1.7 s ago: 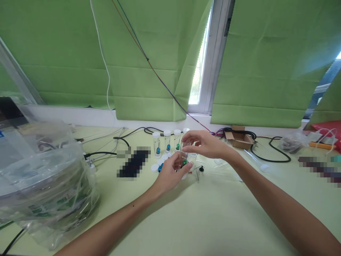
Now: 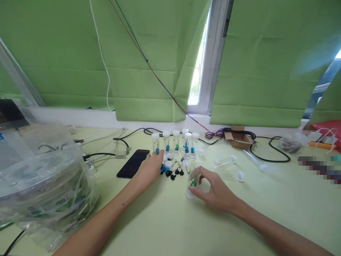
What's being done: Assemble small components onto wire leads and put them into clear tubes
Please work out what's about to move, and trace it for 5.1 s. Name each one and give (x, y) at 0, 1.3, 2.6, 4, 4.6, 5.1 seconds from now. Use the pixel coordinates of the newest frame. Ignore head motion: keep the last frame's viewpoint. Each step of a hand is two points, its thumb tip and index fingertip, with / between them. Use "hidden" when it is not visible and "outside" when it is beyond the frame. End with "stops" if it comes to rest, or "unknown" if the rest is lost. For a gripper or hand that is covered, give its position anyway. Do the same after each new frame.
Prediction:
green component with wire leads: (193, 183) (200, 186) (202, 190) stops
left hand: (152, 166)/(161, 161) (182, 156)/(187, 169) (189, 168)/(186, 175) (196, 174)/(191, 168) (196, 172)/(190, 172) (196, 172)/(189, 172)
right hand: (192, 187)/(192, 181) (193, 188)/(191, 181) (194, 192)/(194, 187) (193, 188)/(195, 188) (192, 189)/(192, 188) (192, 190)/(192, 189)

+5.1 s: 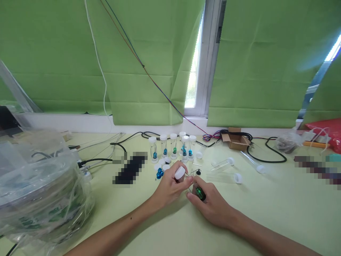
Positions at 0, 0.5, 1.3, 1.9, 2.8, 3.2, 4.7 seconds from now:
clear tube with white base: (193, 185) (194, 190) (200, 185) (203, 166) (194, 142) stops
green component with wire leads: (199, 192) (199, 197) (199, 189) (205, 170) (195, 145) (193, 147) hidden
white tube cap: (180, 173) (187, 177) (205, 168) (210, 151) (196, 133) (193, 134) (192, 134)
empty clear tube with white cap: (253, 162) (253, 162) (253, 162) (253, 162) hidden hidden (240, 151)
left hand: (192, 176)/(186, 176) (198, 189)/(192, 168) (193, 193)/(189, 203) (200, 205)/(191, 213) stops
right hand: (190, 194)/(190, 193) (193, 194)/(190, 189) (199, 175)/(200, 162) (205, 156)/(208, 149) (196, 137)/(194, 131) (196, 140)/(193, 132) (231, 141)/(235, 139)

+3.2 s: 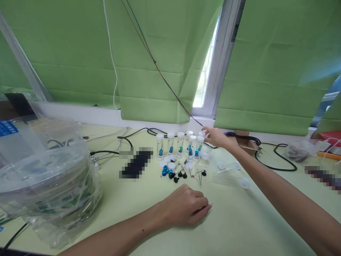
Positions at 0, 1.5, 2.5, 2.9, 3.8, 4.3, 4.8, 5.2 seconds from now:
empty clear tube with white cap: hidden (249, 155) (194, 168) (218, 164) (216, 162) hidden hidden hidden
left hand: (208, 207)/(197, 214) (207, 206)/(196, 213) (198, 175)/(194, 172) (196, 181)/(197, 186) (192, 178)/(193, 185) (176, 153)/(170, 164) (175, 159)/(167, 170) (175, 160)/(167, 172)
right hand: (204, 139)/(201, 131) (241, 144)/(245, 142) (192, 161)/(188, 149) (207, 149)/(207, 142) (211, 142)/(210, 134) (190, 163)/(187, 163) (181, 181)/(178, 179) (182, 181)/(175, 175)

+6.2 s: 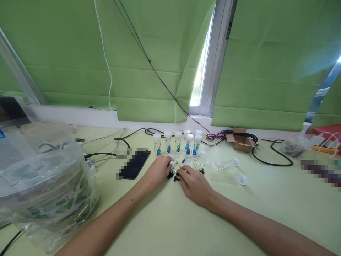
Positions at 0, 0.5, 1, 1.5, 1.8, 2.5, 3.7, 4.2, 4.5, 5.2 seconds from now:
left hand: (170, 164)/(170, 170) (172, 165)/(171, 170) (174, 167)/(172, 170) (177, 162)/(176, 166) (179, 177)/(181, 178) (184, 178)/(184, 183) (189, 177)/(190, 183) (186, 171)/(184, 177) (183, 165)/(183, 162) (189, 166)/(188, 171)
right hand: (183, 178)/(176, 175) (183, 177)/(178, 175) (184, 175)/(178, 173) (185, 169)/(181, 168) (183, 174)/(179, 169) (185, 176)/(179, 169) (187, 175)/(178, 165) (188, 170)/(179, 160) (194, 166)/(183, 159) (198, 171)/(192, 160)

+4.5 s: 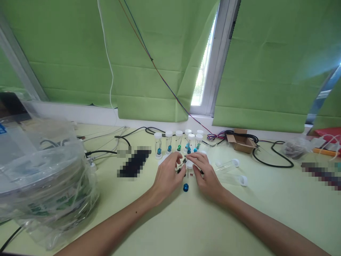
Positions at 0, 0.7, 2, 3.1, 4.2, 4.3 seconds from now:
left hand: (184, 165)/(184, 162) (190, 166)/(189, 171) (194, 168)/(195, 173) (192, 166)/(189, 177) (190, 169)/(189, 175) (190, 170)/(189, 176)
right hand: (195, 166)/(185, 158) (199, 171)/(193, 160) (202, 168)/(201, 172) (194, 172)/(191, 175) (192, 176)/(189, 180) (192, 177)/(189, 180)

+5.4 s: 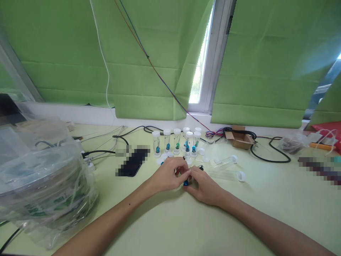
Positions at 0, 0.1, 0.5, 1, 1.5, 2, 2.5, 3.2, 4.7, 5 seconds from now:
left hand: (189, 173)/(187, 177) (189, 174)/(187, 179) (189, 172)/(188, 178) (190, 173)/(186, 179) (181, 155)/(181, 159) (161, 162)/(161, 167) (158, 173)/(159, 178) (163, 168)/(167, 170) (179, 151)/(178, 159) (178, 148)/(177, 160)
right hand: (187, 187)/(185, 182) (187, 186)/(184, 180) (186, 184)/(182, 173) (185, 188)/(185, 173) (200, 162)/(196, 163) (200, 165)/(197, 168) (198, 166)/(196, 168) (198, 167)/(196, 167) (187, 182)/(183, 169) (190, 172)/(187, 164)

